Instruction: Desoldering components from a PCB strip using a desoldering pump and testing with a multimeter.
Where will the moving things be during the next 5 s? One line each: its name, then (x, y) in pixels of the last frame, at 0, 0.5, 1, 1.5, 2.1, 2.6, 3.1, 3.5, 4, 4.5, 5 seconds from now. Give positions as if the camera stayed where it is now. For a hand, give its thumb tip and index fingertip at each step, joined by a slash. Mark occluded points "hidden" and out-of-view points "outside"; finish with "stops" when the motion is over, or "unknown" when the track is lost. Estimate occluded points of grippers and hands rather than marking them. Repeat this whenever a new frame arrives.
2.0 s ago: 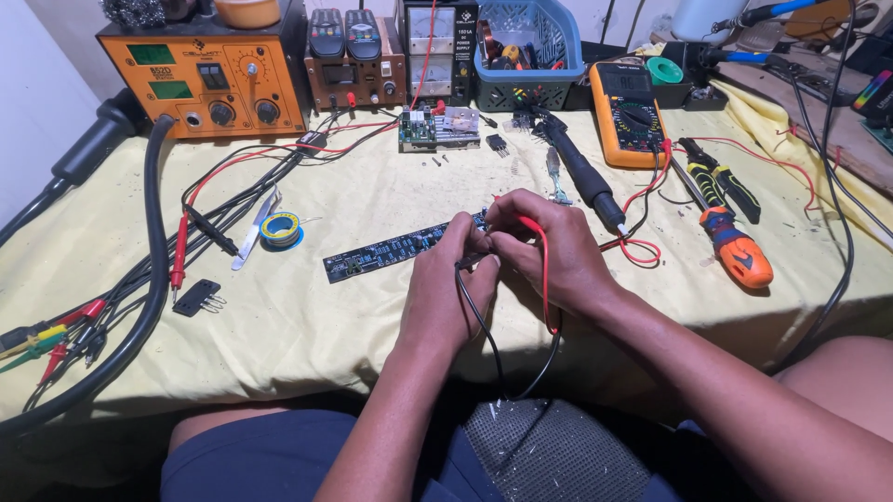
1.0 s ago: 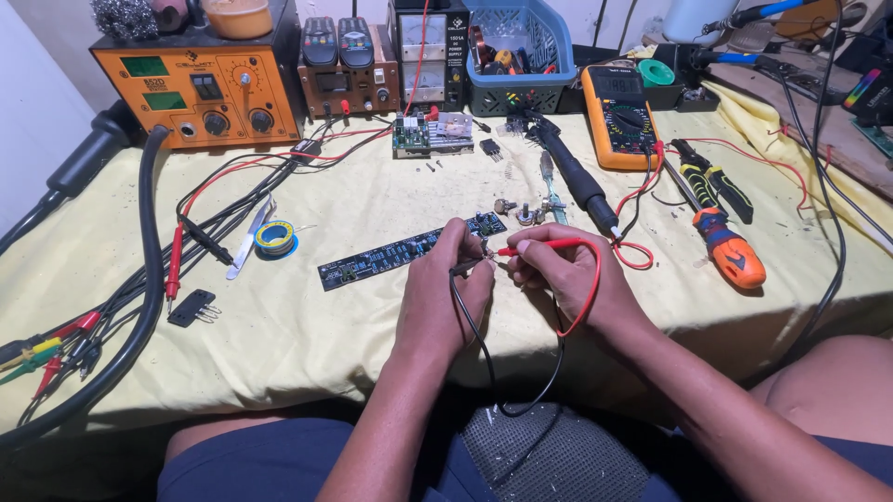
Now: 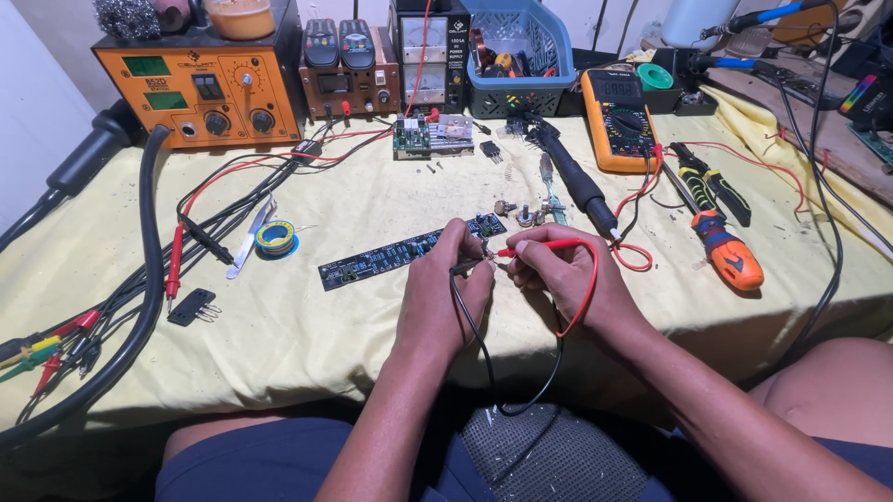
red multimeter probe: (530, 248) (516, 219) (508, 219) (510, 219) (532, 248) (528, 243) (529, 246) (536, 214) (511, 219) stops
right hand: (515, 246)/(504, 241) (494, 243)/(481, 216) (483, 240)/(477, 228) (478, 238)/(475, 224) (521, 234)/(509, 243) (512, 234)/(504, 245) (513, 236)/(503, 246) (496, 226)/(503, 207) (488, 243)/(482, 226) stops

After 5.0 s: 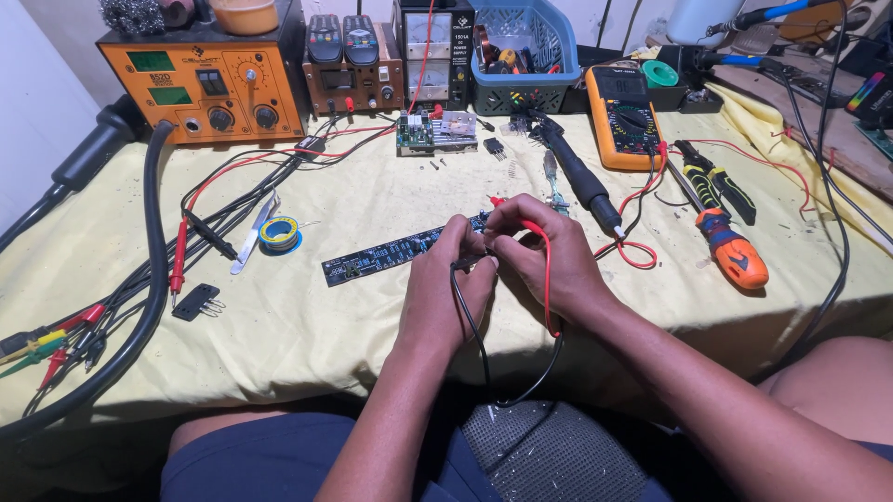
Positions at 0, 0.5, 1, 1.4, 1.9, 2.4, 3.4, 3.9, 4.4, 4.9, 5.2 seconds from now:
red multimeter probe: (516, 218) (539, 231) (536, 238) (535, 239) (518, 216) (523, 210) (535, 238) (533, 238) (530, 211) (520, 215) (535, 207)
right hand: (497, 242)/(485, 224) (530, 220)/(514, 223) (526, 226)/(511, 234) (523, 228)/(508, 234) (490, 237)/(482, 215) (487, 225)/(489, 205) (521, 226)/(509, 234) (520, 228)/(506, 235) (495, 224)/(494, 204) (487, 234)/(486, 209) (520, 202)/(509, 189)

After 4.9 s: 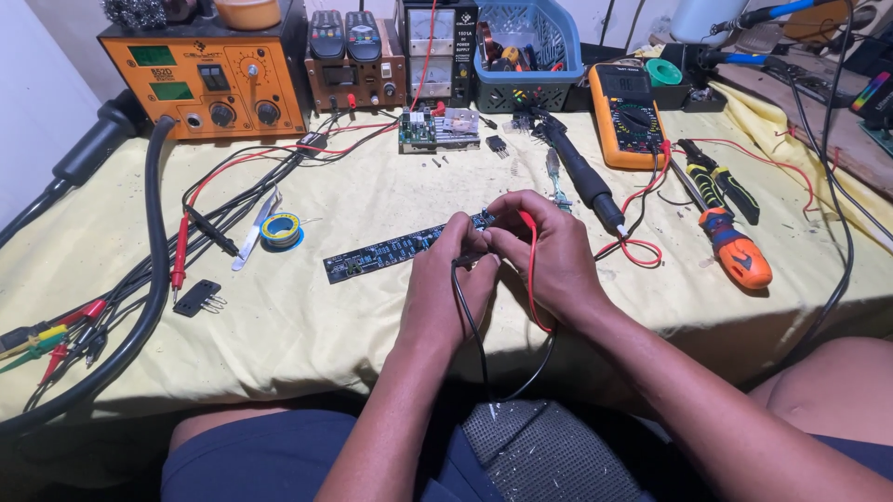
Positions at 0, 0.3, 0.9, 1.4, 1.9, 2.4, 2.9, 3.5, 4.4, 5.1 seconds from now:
red multimeter probe: (523, 213) (538, 206) (540, 238) (536, 238) (537, 237) (534, 215) (527, 216) (542, 233) (544, 233) (528, 212)
right hand: (489, 232)/(488, 208) (523, 200)/(512, 187) (528, 227)/(513, 233) (525, 228)/(511, 236) (526, 229)/(510, 235) (494, 231)/(497, 205) (493, 236)/(491, 211) (532, 218)/(515, 223) (533, 219)/(515, 228) (493, 233)/(493, 207)

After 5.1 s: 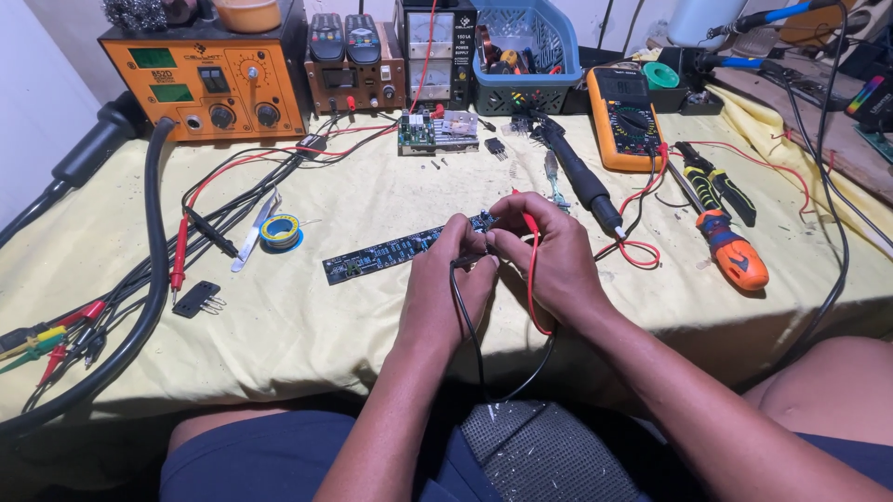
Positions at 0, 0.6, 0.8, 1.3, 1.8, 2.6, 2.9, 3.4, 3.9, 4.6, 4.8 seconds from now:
red multimeter probe: (526, 213) (544, 208) (545, 232) (536, 238) (535, 239) (535, 240) (536, 239) (522, 212) (530, 212) (534, 240) (534, 240)
right hand: (492, 235)/(491, 209) (535, 192)/(523, 181) (537, 217)/(519, 226) (525, 225)/(511, 236) (524, 227)/(510, 238) (524, 227)/(508, 236) (524, 228)/(508, 236) (487, 237)/(488, 208) (493, 219)/(500, 197) (531, 219)/(517, 233) (531, 220)/(516, 234)

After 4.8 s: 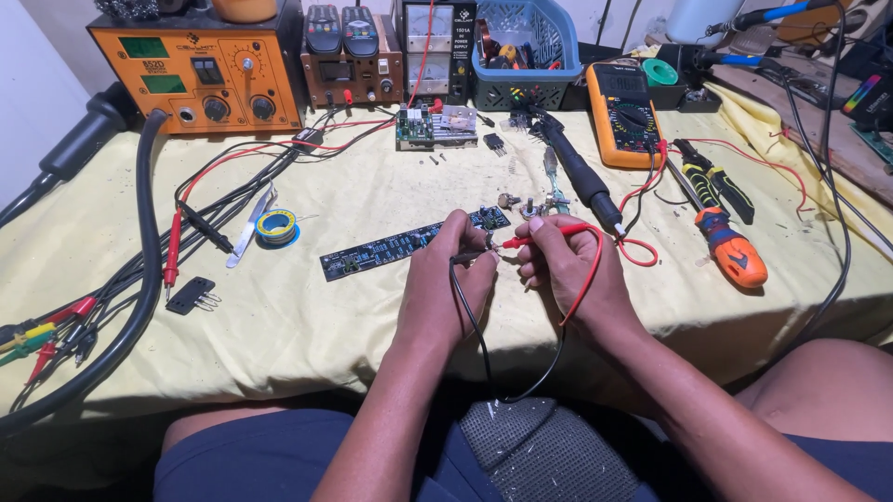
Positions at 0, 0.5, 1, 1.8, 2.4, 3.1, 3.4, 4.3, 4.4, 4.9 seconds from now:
red multimeter probe: (534, 237) (535, 238) (534, 238) (535, 239) (538, 237) (537, 237) (537, 236) (520, 207) stops
right hand: (532, 218)/(516, 231) (531, 221)/(515, 233) (531, 222)/(515, 234) (532, 222)/(516, 234) (536, 219)/(516, 231) (532, 221)/(516, 231) (533, 221)/(517, 232) (484, 231)/(487, 212) (483, 233)/(486, 212) (494, 204)/(490, 186)

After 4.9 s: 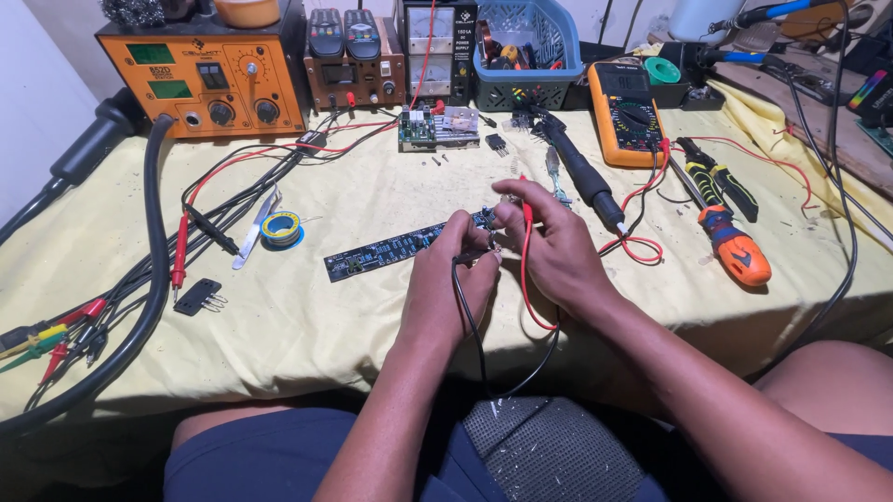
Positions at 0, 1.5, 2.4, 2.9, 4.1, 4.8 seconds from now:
red multimeter probe: (526, 204) (540, 238) (545, 236) (541, 240) stops
right hand: (496, 204)/(492, 186) (530, 227)/(515, 232) (540, 224)/(522, 228) (534, 228)/(517, 236) stops

